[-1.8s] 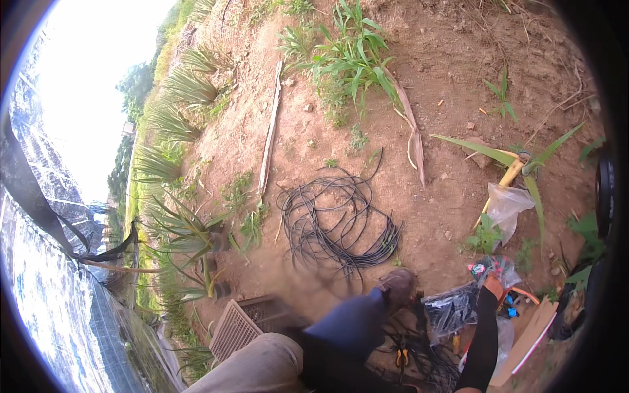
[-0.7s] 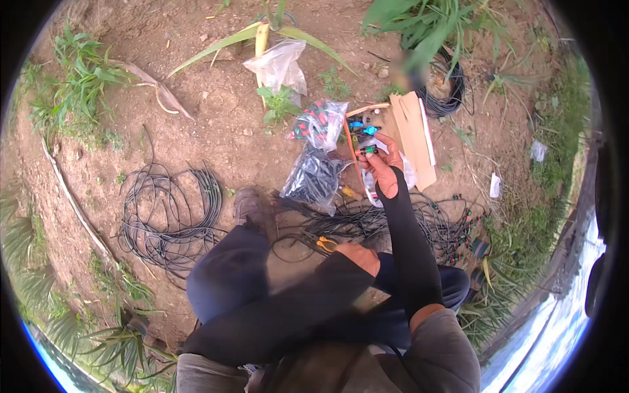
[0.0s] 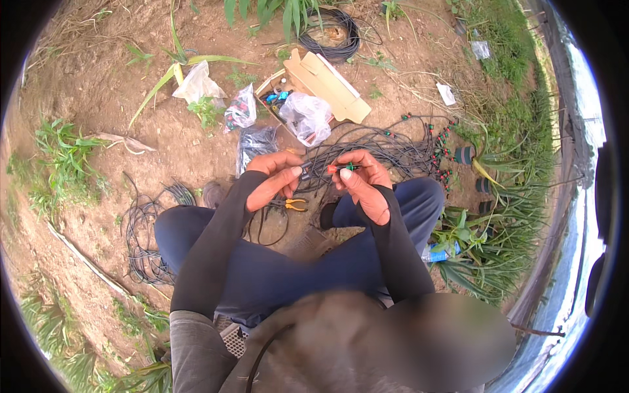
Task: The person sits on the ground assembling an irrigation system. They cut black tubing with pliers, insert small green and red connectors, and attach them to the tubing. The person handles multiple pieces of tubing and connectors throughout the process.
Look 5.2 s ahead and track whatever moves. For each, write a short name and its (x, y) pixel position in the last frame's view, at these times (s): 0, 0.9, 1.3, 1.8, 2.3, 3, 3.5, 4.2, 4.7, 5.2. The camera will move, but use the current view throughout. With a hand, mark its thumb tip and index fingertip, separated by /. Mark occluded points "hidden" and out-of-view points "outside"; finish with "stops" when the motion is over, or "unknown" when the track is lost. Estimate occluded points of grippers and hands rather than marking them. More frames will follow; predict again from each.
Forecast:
green and red micro-sprinkler head: (343, 168) (339, 198) (334, 199) (330, 197) (301, 168) (255, 125) (252, 121) (282, 152) (300, 180) (307, 190)
yellow-handled needle-nose pliers: (291, 204) (291, 204) (291, 204) (291, 204) (291, 204) (291, 204) (290, 212) (329, 201) (322, 228) (322, 228)
length of thin black tubing: (269, 241) (292, 251) (309, 210) (285, 247) (281, 236) (264, 156) (256, 175) (278, 248) (305, 271) (310, 264)
left hand: (298, 170)/(303, 171) (309, 210)/(310, 204) (309, 214)/(305, 211) (305, 212)/(304, 207) (282, 184)/(280, 183) (251, 141)/(255, 143) (248, 137)/(254, 145) (272, 178)/(276, 183) (286, 205)/(287, 208) (291, 218)/(286, 213)
right hand: (343, 171)/(341, 161) (330, 202)/(331, 194) (322, 206)/(323, 199) (316, 203)/(318, 199) (302, 175)/(300, 162) (297, 207)/(297, 204) (301, 210)/(294, 203) (348, 239)/(317, 199) (338, 257)/(320, 229) (334, 253)/(319, 227)

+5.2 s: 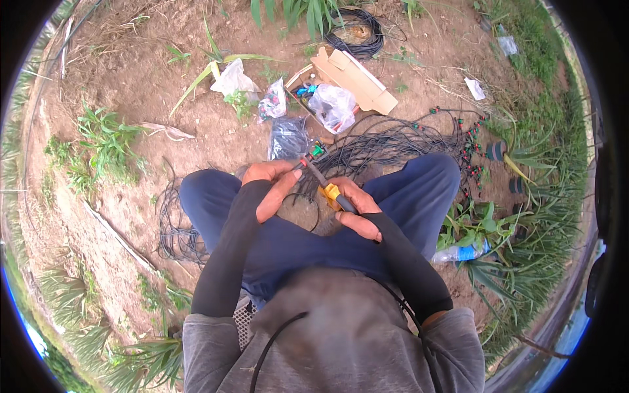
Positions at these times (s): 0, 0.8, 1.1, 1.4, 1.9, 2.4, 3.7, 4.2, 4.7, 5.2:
green and red micro-sprinkler head: (314, 153) (332, 201) (334, 209) (333, 213) (325, 196) (321, 188) (333, 130) (508, 115) (488, 150) hidden
yellow-handled needle-nose pliers: (329, 191) (334, 235) (335, 242) (338, 244) (339, 227) (338, 220) (349, 171) (495, 136) (482, 160) (433, 186)
length of thin black tubing: (314, 225) (288, 195) (285, 196) (285, 196) (294, 221) (308, 225) (321, 220) (416, 141) (403, 146) hidden
left hand: (297, 175)/(295, 174) (310, 213)/(307, 212) (311, 218)/(308, 222) (313, 222)/(307, 225) (303, 209)/(303, 227) (310, 207)/(315, 212) (329, 158)/(339, 148) (294, 194)/(295, 190) (302, 177)/(301, 174) (306, 181)/(307, 164)
right hand: (341, 218)/(327, 190) (329, 260)/(324, 233) (335, 264)/(325, 240) (339, 265)/(328, 240) (349, 247)/(329, 226) (350, 239)/(329, 216) (329, 175)/(341, 160) (488, 123)/(495, 127) (479, 148)/(484, 153) (425, 181)/(429, 183)

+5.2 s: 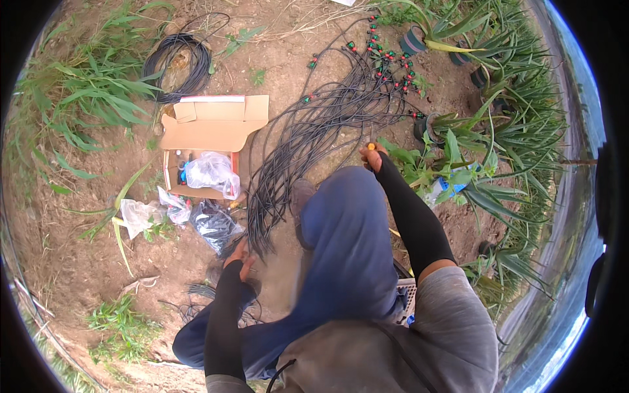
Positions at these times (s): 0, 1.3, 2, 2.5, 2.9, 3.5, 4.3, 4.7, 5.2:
length of thin black tubing: hidden hidden hidden hidden hidden hidden (225, 349) outside outside
left hand: (252, 259)/(242, 240) (162, 258)/(156, 250) (180, 256)/(182, 257) (163, 233)/(165, 228) (127, 274)/(131, 271) (249, 314)/(246, 313) (226, 348)/(224, 351) outside outside/(181, 391)
right hand: (360, 150)/(366, 145) (265, 195)/(261, 189) (252, 155)/(257, 149) (260, 134)/(263, 129) (248, 195)/(248, 190) (298, 236)/(296, 231) (291, 245)/(289, 241) (285, 251)/(282, 246) (238, 322)/(230, 317)

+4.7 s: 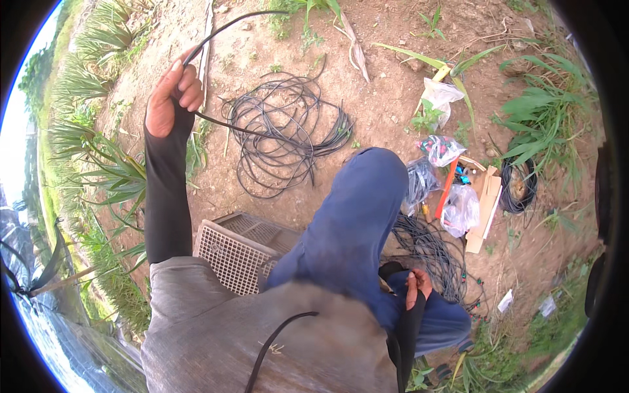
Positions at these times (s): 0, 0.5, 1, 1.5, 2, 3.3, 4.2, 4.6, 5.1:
length of thin black tubing: (207, 118) (492, 282) (436, 292) (369, 265) (366, 268) (361, 260) (406, 262) (395, 254) (399, 252)
small black barbed connector: hidden hidden hidden hidden (420, 297) (403, 300) (410, 264) hidden hidden
left hand: (178, 66)/(199, 49) (466, 273)/(472, 265) (422, 293)/(434, 275) (423, 290)/(424, 289) (411, 294)/(410, 292) (395, 294)/(402, 295) (405, 267)/(408, 263) (399, 254)/(397, 248) (401, 253)/(400, 247)
right hand: (413, 274)/(414, 270) (454, 297)/(456, 288) (429, 302)/(432, 297) (425, 309)/(427, 304) (420, 305)/(423, 300) (404, 305)/(405, 307) (443, 340)/(444, 335) (374, 290)/(379, 290) (378, 278)/(379, 281)

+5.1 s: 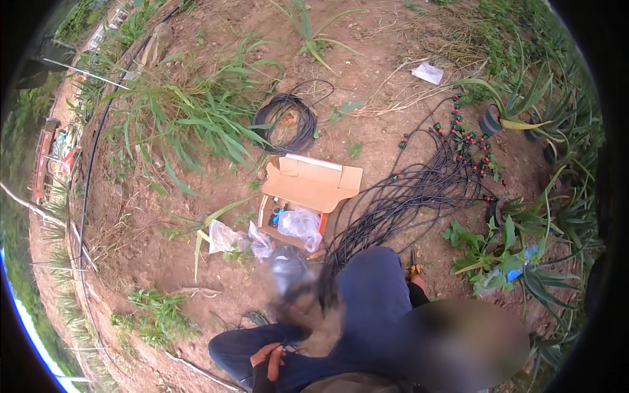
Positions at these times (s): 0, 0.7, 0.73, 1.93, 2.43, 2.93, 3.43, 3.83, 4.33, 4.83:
yellow-handled needle-nose pliers: (415, 267) (475, 239) (478, 237) (306, 375) (306, 374) (317, 371) (315, 375) (315, 380) (323, 378) (327, 380)
length of thin black tubing: (283, 347) (242, 381) (240, 381) outside outside (253, 392) (255, 392) (256, 392) (253, 392) outside
small black barbed connector: hidden (268, 341) (265, 341) (273, 367) (279, 366) (290, 363) (287, 365) (290, 368) (297, 371) (301, 370)
left hand: (280, 348)/(281, 345) (264, 349)/(270, 347) (262, 350)/(269, 347) (267, 375)/(274, 374) (275, 375)/(280, 374) (280, 376)/(283, 373) (281, 375)/(284, 373) (285, 377)/(287, 373) (286, 382)/(297, 381) (292, 380)/(292, 377)
right hand: (406, 280)/(412, 275) (450, 295)/(460, 249) (447, 299)/(457, 250) (312, 392)/(314, 384) outside/(307, 376) (324, 389)/(316, 371) (325, 391)/(315, 378) outside/(311, 373) (329, 389)/(314, 373) (337, 389)/(314, 376)

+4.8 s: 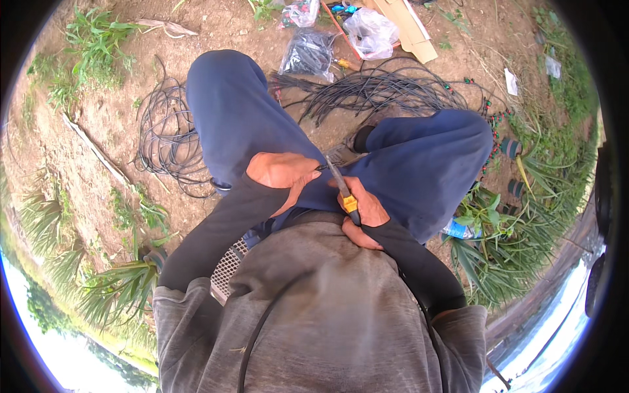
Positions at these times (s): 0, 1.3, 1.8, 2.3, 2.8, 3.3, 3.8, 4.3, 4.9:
length of thin black tubing: (222, 187) (325, 159) (324, 158) (231, 196) (227, 191) (301, 184) (329, 166) (335, 156) (291, 189)
small black barbed connector: (327, 166) (337, 156) (334, 156) (334, 157) (335, 160) (340, 163) (336, 165) (341, 155) (340, 163)
left hand: (308, 175)/(311, 170) (319, 166)/(319, 157) (321, 165)/(323, 158) (323, 161)/(324, 162) (328, 156)/(328, 175) (327, 157)/(339, 180) (328, 174)/(320, 183) (325, 161)/(328, 152) (328, 165)/(339, 179)

